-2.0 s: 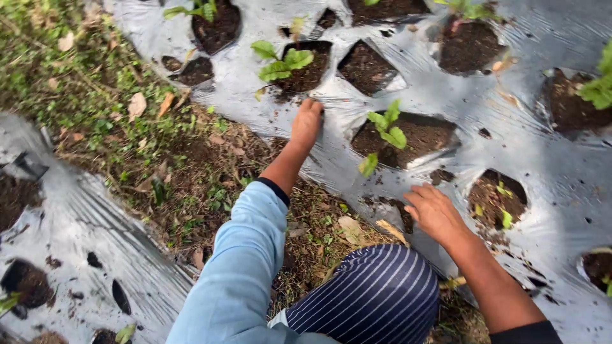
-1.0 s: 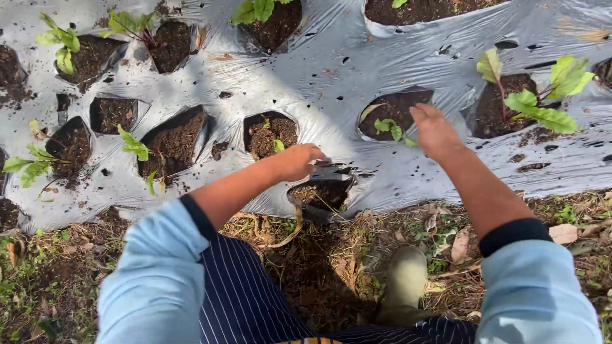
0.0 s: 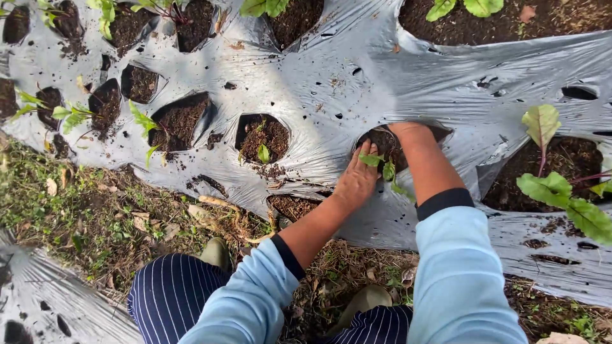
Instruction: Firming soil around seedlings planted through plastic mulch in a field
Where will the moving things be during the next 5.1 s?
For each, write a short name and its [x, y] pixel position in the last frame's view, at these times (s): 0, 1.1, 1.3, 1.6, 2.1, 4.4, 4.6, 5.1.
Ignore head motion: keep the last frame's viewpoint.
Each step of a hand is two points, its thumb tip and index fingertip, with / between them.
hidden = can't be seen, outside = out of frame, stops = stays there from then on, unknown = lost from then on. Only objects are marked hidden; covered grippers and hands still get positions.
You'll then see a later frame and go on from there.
left hand: [382, 176]/[378, 152] [401, 157]/[386, 132] [402, 160]/[389, 134] [411, 152]/[395, 136] [392, 144]/[389, 135] [517, 187]/[529, 171] [517, 192]/[538, 170] [537, 196]/[554, 167]
right hand: [392, 117]/[397, 121] [430, 167]/[421, 145] [428, 181]/[419, 163] [399, 200]/[391, 192] [425, 208]/[420, 198] [553, 194]/[548, 179] [567, 183]/[572, 151] [535, 143]/[537, 113]

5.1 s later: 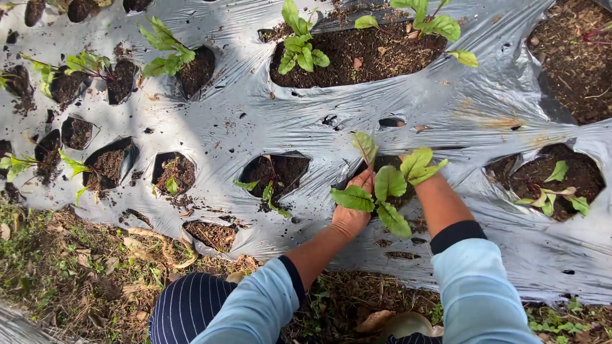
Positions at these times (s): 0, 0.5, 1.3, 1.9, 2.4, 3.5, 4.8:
left hand: [369, 198]/[375, 174] [369, 197]/[377, 171] [368, 190]/[367, 166] [379, 216]/[373, 195] [363, 215]/[373, 192] [374, 237]/[378, 217] [465, 244]/[476, 218]
right hand: [373, 156]/[376, 133] [364, 154]/[363, 131] [394, 193]/[368, 155] [413, 226]/[397, 205] [407, 201]/[403, 190] [407, 214]/[395, 201] [548, 199]/[557, 199]

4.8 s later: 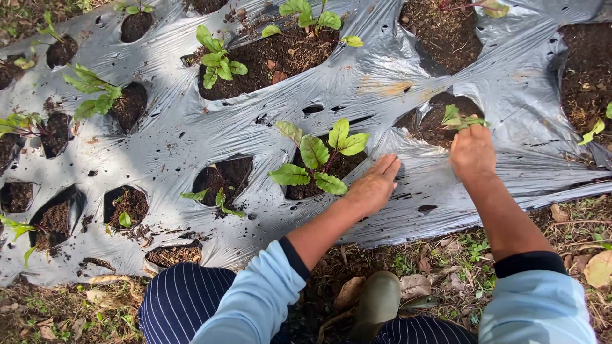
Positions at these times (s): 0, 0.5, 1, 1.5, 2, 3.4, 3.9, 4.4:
left hand: [395, 185]/[398, 162] [409, 141]/[418, 122] [411, 138]/[421, 119] [409, 169]/[413, 145] [363, 187]/[385, 166] [269, 146]/[256, 138] [259, 159]/[243, 141] [285, 140]/[272, 118]
right hand: [454, 136]/[461, 134] [459, 113]/[466, 117] [455, 57]/[453, 56] [431, 119]/[433, 120] [445, 124]/[443, 109] [338, 69]/[342, 66] [291, 68]/[288, 51] [281, 37]/[297, 26]

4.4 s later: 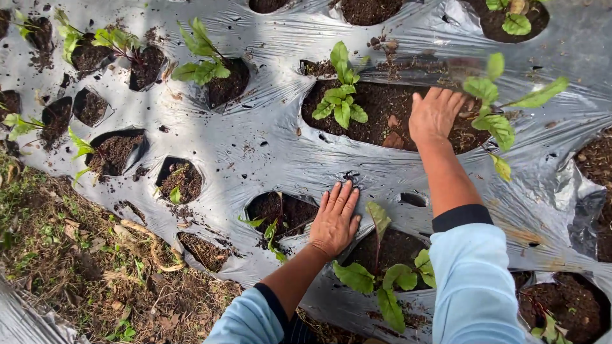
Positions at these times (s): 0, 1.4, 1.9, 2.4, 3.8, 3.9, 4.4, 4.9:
left hand: [359, 219]/[358, 191] [428, 145]/[431, 115] [427, 144]/[426, 118] [431, 144]/[434, 114] [426, 148]/[430, 122] [427, 148]/[431, 120] [419, 152]/[421, 130] [390, 187]/[400, 169]
right hand: [413, 95]/[437, 91] [441, 153]/[454, 132] [470, 122]/[472, 110] [476, 102]/[473, 97] [484, 119]/[487, 115] [521, 117]/[527, 117] [446, 156]/[451, 151] [468, 152]/[477, 148]

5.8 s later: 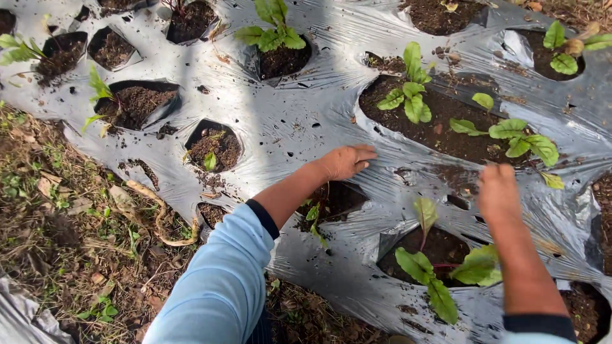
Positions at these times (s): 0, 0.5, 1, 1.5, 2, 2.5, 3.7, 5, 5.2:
left hand: [368, 164]/[378, 155] [352, 133]/[358, 112] [363, 125]/[367, 104] [370, 126]/[374, 99] [371, 136]/[378, 114] [307, 134]/[314, 124] [215, 95]/[216, 82] [264, 58]/[258, 35] [262, 54]/[257, 30]
right hand: [481, 185]/[485, 183] [391, 118]/[417, 110] [370, 116]/[372, 95] [407, 103]/[409, 76] [395, 123]/[409, 111] [375, 150]/[377, 139] [251, 121]/[257, 114] [310, 23]/[325, 12] [312, 25]/[327, 11]

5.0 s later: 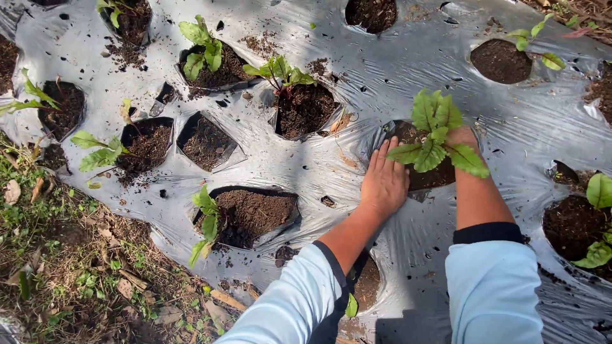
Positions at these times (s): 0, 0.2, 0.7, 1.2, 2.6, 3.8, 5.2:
left hand: [408, 172]/[401, 144] [405, 167]/[401, 138] [415, 154]/[420, 128] [420, 162]/[420, 138] [401, 206]/[405, 203] [331, 284]/[349, 252] [331, 274]/[330, 272]
right hand: [446, 110]/[466, 97] [448, 112]/[470, 96] [408, 159]/[431, 138] [401, 177]/[407, 162] [458, 243]/[451, 231] [360, 238]/[371, 230] [381, 297]/[381, 296]

